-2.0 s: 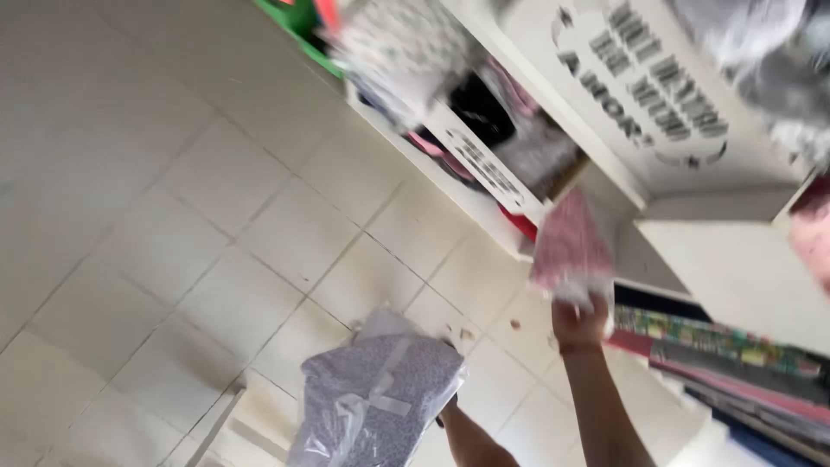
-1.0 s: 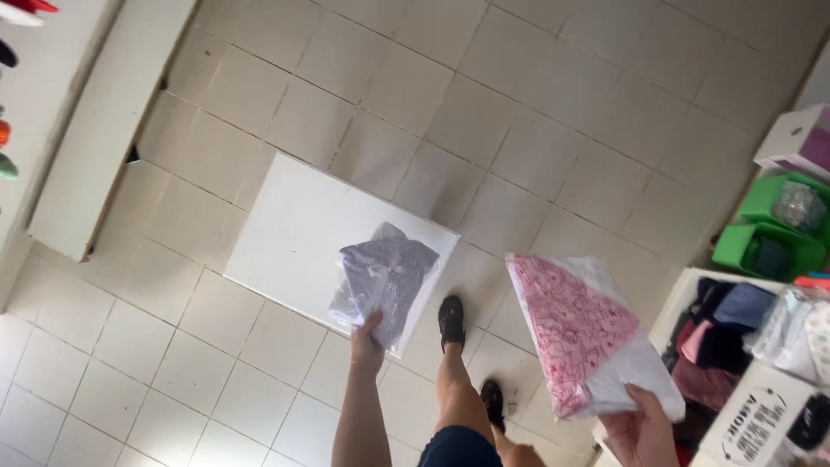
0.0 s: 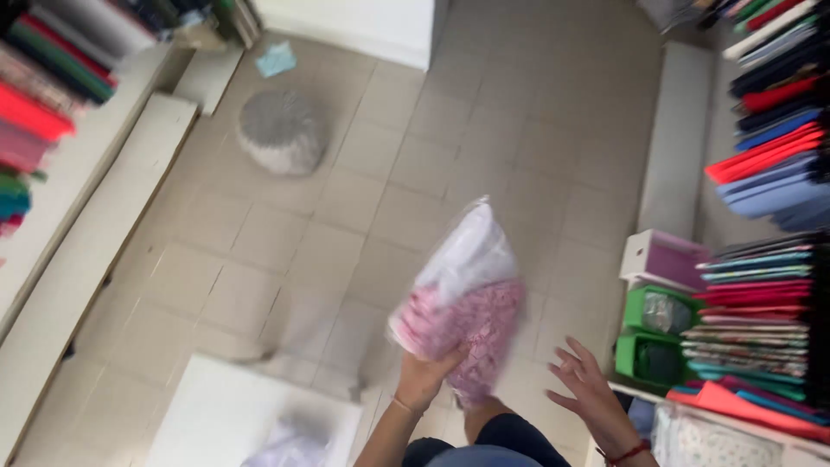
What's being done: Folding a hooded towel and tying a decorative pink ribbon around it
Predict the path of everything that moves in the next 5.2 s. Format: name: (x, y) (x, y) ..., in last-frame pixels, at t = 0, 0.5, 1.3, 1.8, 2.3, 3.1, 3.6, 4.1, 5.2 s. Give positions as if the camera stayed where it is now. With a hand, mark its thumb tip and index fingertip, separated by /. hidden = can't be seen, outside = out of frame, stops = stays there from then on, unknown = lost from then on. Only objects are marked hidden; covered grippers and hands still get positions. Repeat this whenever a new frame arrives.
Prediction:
white hooded towel with pink trim: (463, 298) (686, 109) outside outside outside outside outside outside outside
clear plastic towel bag: (463, 296) (664, 139) outside outside outside outside outside outside outside
left hand: (467, 350)/(451, 321) (715, 115)/(739, 73) outside outside outside outside outside outside outside
right hand: (557, 366)/(565, 337) (708, 283)/(664, 273) outside/(825, 1) outside outside outside outside outside outside

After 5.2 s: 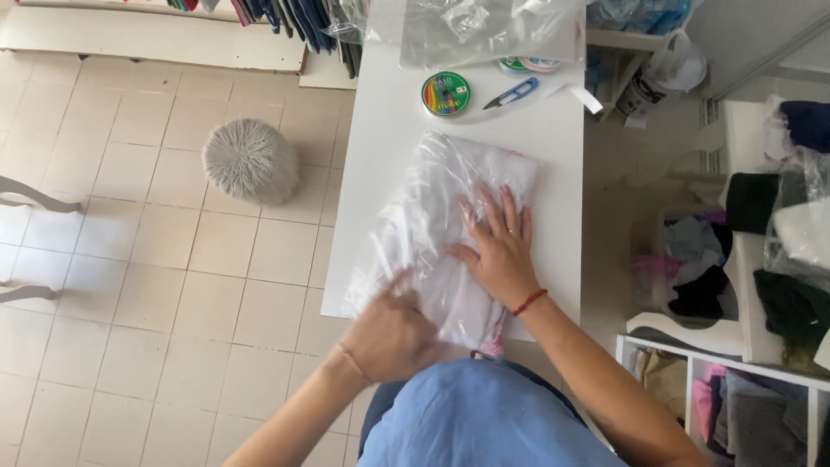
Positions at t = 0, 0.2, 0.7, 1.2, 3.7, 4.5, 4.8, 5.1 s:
white hooded towel with pink trim: (447, 240) (449, 239) (448, 242) (448, 243) (366, 187) (374, 205) (388, 205) (394, 212)
clear plastic towel bag: (434, 240) (422, 239) (392, 240) (395, 241) (191, 183) (263, 255) stops
left hand: (452, 351)/(425, 343) (377, 301)/(363, 230) (290, 221)/(287, 220) (325, 238)/(332, 228) (247, 280)/(203, 235) (293, 202)/(284, 201) (312, 226)/(288, 208) (320, 235)/(292, 214)
right hand: (447, 248)/(460, 201) (460, 257)/(458, 209) (469, 247)/(459, 218) (466, 249)/(457, 221) (344, 359)/(320, 358) (437, 215)/(466, 183) (479, 183)/(482, 151) (392, 183)/(390, 177)

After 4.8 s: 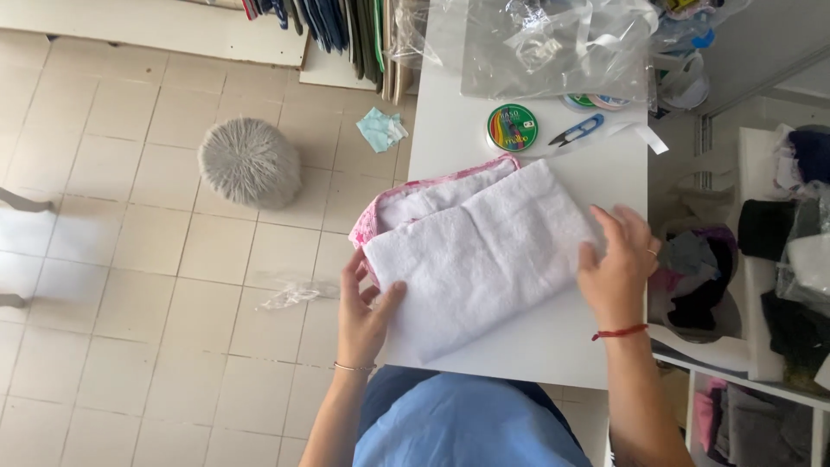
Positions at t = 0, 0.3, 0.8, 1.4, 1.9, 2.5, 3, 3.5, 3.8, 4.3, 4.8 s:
white hooded towel with pink trim: (473, 253) (477, 259) (480, 256) (549, 278) (522, 277) (532, 274) (531, 276) (595, 301) (579, 293) (544, 303) (521, 302)
left hand: (401, 280)/(361, 252) (405, 287)/(367, 260) (422, 278)/(379, 273) (605, 461)/(611, 460) (459, 290)/(407, 264) (529, 322)/(496, 296) (499, 315)/(463, 282) (578, 319)/(591, 314) (437, 230)/(384, 210) (359, 315)/(316, 291) (382, 252)/(402, 225)
right hand: (577, 237)/(584, 206) (483, 232)/(482, 227) (596, 226)/(618, 202) (702, 248)/(728, 233) (653, 289)/(683, 253) (660, 267)/(680, 240) (684, 275)/(688, 243) outside (825, 378)/outside (765, 299)/(758, 284) (699, 289)/(705, 272)

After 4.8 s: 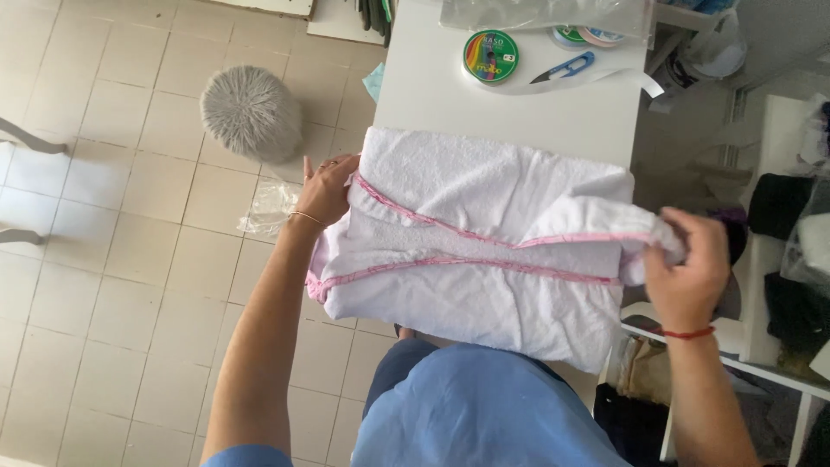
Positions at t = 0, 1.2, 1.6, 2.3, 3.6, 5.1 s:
white hooded towel with pink trim: (480, 246) (482, 240) (479, 228) (484, 228) (501, 241) (513, 245)
left hand: (343, 186)/(364, 160) (316, 229)/(308, 231) (339, 207)/(334, 216) (337, 151)/(347, 140) (341, 248)/(338, 249) (579, 214)/(579, 178)
right hand: (658, 236)/(664, 215) (697, 274)/(702, 258) (648, 251)/(647, 242) (677, 202)/(677, 193) (685, 325)/(686, 316) (626, 262)/(593, 257)

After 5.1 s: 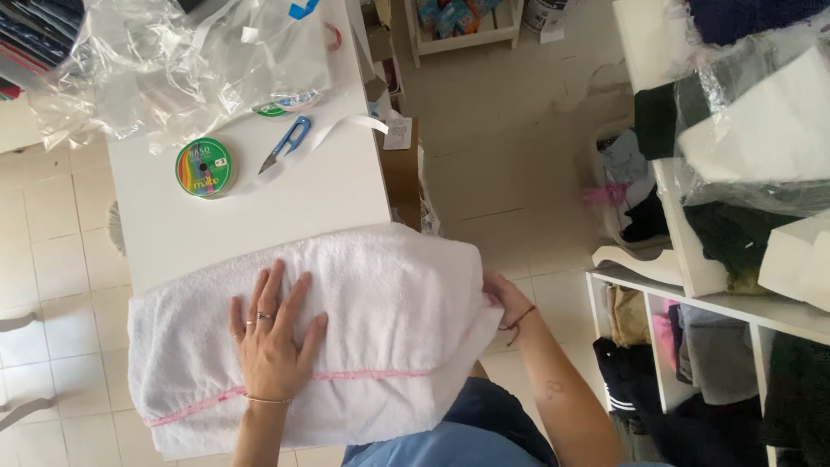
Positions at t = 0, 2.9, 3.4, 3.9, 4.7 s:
white hooded towel with pink trim: (318, 340) hidden (285, 420) (320, 387) (301, 362)
left hand: (321, 316)/(307, 279) (373, 459)/(366, 445) outside (189, 397)/(173, 377) (157, 371)/(130, 360)

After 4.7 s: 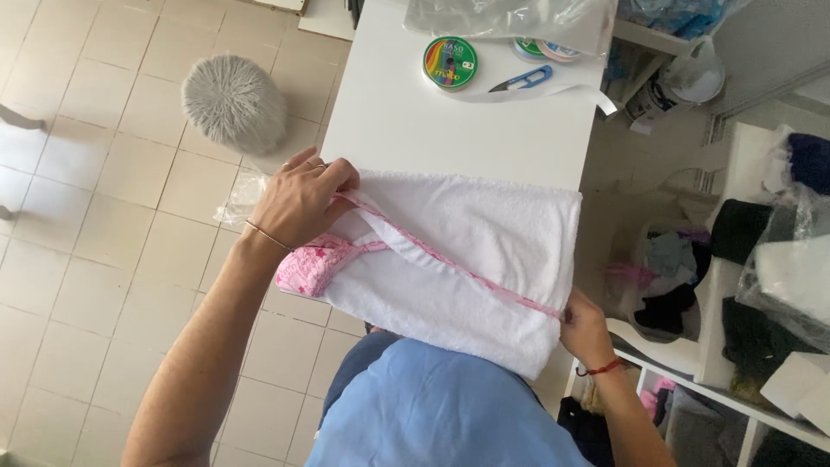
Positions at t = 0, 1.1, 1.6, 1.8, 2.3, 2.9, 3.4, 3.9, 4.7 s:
white hooded towel with pink trim: (441, 266) (437, 259) (412, 257) (404, 253) (420, 259) (472, 256) (465, 256) (495, 252) (507, 266)
left hand: (356, 205)/(349, 183) (373, 170)/(361, 157) (487, 223)/(493, 214) (630, 326)/(639, 327) (563, 379)/(539, 362) (567, 352)/(545, 340) (613, 345)/(592, 335) (635, 346)/(629, 348) (472, 357)/(430, 349)
right hand: (552, 316)/(556, 297) (546, 331)/(536, 312) (528, 322)/(519, 308) (531, 335)/(523, 322) (554, 303)/(583, 258) (702, 288)/(695, 284) (619, 272)/(609, 250) (645, 270)/(614, 254) (537, 177)/(502, 180)

